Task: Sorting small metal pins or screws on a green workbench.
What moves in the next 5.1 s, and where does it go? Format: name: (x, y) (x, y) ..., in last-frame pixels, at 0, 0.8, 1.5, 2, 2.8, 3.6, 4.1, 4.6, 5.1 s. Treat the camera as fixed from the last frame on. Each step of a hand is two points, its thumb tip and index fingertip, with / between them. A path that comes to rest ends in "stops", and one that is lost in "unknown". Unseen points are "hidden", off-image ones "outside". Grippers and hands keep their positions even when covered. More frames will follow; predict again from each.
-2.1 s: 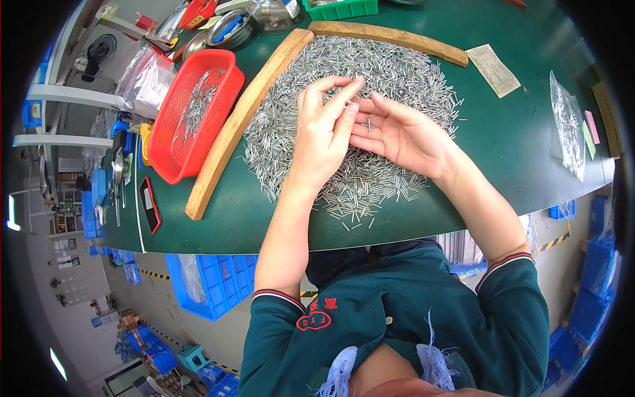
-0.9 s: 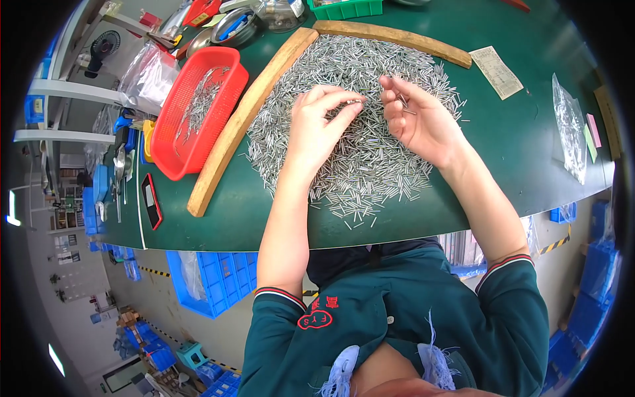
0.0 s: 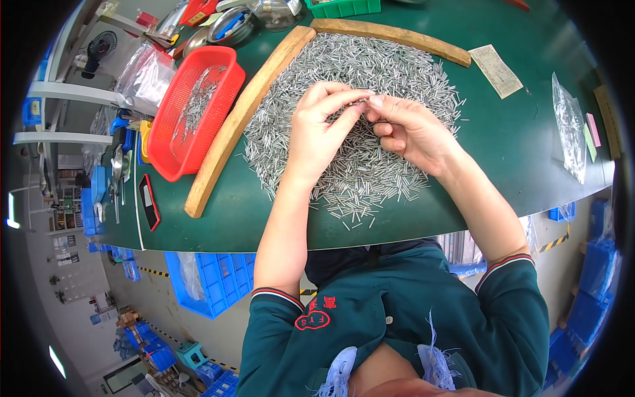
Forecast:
left hand: (360, 108)/(365, 93) (363, 108)/(367, 91) (363, 110)/(368, 94) (358, 111)/(368, 89) (358, 106)/(361, 85) (371, 112)/(374, 89) (369, 111)/(368, 87) (373, 110)/(369, 84) (376, 117)/(378, 96)
right hand: (376, 98)/(371, 110) (381, 97)/(368, 105) (382, 84)/(364, 102) (370, 106)/(366, 111) (389, 88)/(383, 99) (377, 98)/(372, 110) (375, 99)/(378, 113) stops

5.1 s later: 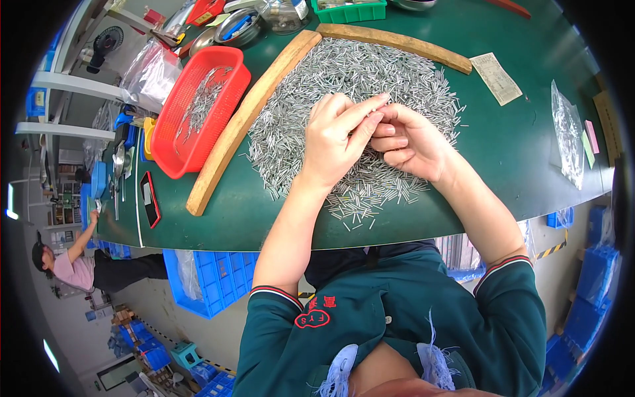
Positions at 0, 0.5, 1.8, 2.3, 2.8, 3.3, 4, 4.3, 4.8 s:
bunch of small metal pins: hidden hidden hidden hidden hidden (388, 132) (423, 99) (413, 104) (404, 109)
left hand: (378, 121)/(380, 100) (314, 97)/(297, 90) (360, 108)/(363, 94) (363, 112)/(369, 98) (366, 115)/(370, 99) (374, 122)/(378, 100) (341, 112)/(315, 97) (370, 133)/(349, 111) (358, 113)/(359, 105)
right hand: (381, 106)/(382, 119) (403, 84)/(396, 94) (384, 96)/(380, 105) (376, 104)/(374, 114) (379, 106)/(372, 113) (382, 102)/(369, 114) (429, 68)/(416, 64) (413, 76)/(400, 77) (400, 84)/(385, 90)

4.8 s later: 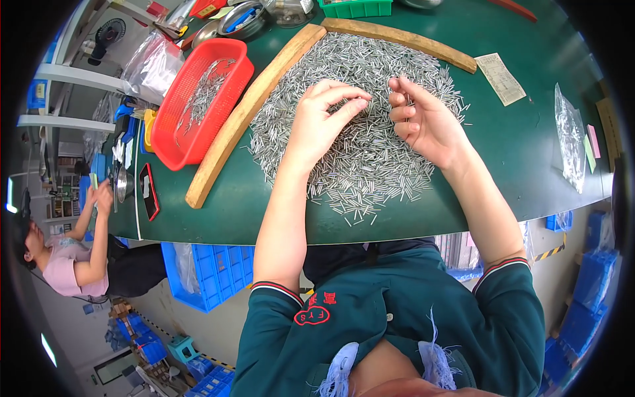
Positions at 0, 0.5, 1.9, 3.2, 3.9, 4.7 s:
bunch of small metal pins: (410, 105) hidden hidden (422, 104) (411, 105) (396, 121)
left hand: (363, 107)/(364, 100) (371, 106)/(376, 89) (369, 109)/(372, 93) (332, 97)/(322, 91) (362, 110)/(361, 98) (358, 99)/(363, 87)
right hand: (406, 80)/(391, 85) (383, 101)/(380, 111) (385, 100)/(378, 110) (420, 74)/(404, 75) (408, 79)/(393, 86) (386, 96)/(369, 102)

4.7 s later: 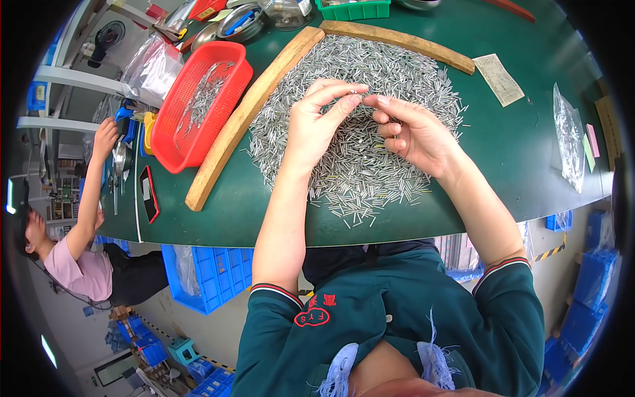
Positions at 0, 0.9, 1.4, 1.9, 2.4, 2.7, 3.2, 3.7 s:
pinch of small metal pins: (357, 94) (365, 93) (366, 97) (370, 97) (368, 96) stops
left hand: (356, 101)/(361, 89) (364, 101)/(365, 84) (365, 102)/(371, 88) stops

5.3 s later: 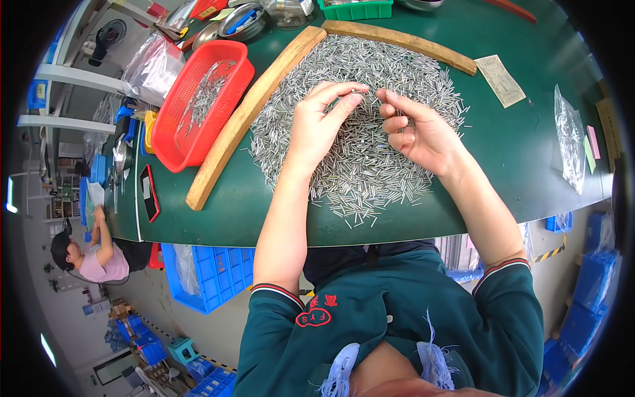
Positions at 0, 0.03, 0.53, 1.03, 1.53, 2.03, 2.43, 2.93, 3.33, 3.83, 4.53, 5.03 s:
bunch of small metal pins: (403, 121) (403, 121) (396, 124) (395, 126) (396, 123) (396, 123) hidden hidden hidden (423, 105) (409, 116) (397, 124)
pinch of small metal pins: (357, 92) (357, 92) (362, 93) (372, 99) (366, 95) (366, 98) hidden hidden hidden hidden hidden hidden
left hand: (357, 99)/(361, 89) (357, 98)/(362, 88) (363, 97)/(370, 89) (371, 107)/(381, 91) (367, 101)/(380, 92) (368, 102)/(379, 93) (370, 103)/(376, 91) (379, 112)/(380, 90) (378, 113)/(380, 89) (352, 108)/(340, 102) (364, 104)/(364, 95) (370, 109)/(366, 101)
right hand: (394, 93)/(377, 96) (394, 95)/(376, 96) (387, 99)/(369, 102) (384, 101)/(380, 110) (387, 100)/(377, 106) (388, 101)/(379, 106) (385, 99)/(378, 107) (389, 95)/(385, 110) (391, 97)/(385, 107) (427, 71)/(414, 74) (398, 88)/(385, 95) (385, 101)/(378, 111)

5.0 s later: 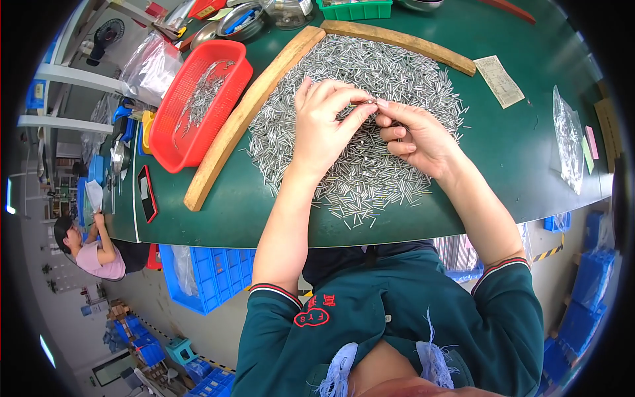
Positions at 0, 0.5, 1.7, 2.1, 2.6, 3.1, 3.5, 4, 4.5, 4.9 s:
left hand: (370, 109)/(366, 102) (367, 106)/(364, 99) (370, 107)/(367, 97) (370, 107)/(366, 99) (372, 109)/(366, 101) (371, 107)/(368, 97) (371, 108)/(371, 94) (375, 111)/(379, 95) stops
right hand: (385, 102)/(378, 112) (391, 96)/(378, 105) (391, 97)/(374, 100) (388, 99)/(374, 100) (386, 99)/(374, 101) (400, 86)/(384, 90) (384, 103)/(378, 113) (386, 103)/(382, 110) (387, 99)/(383, 109) (387, 98)/(380, 112)

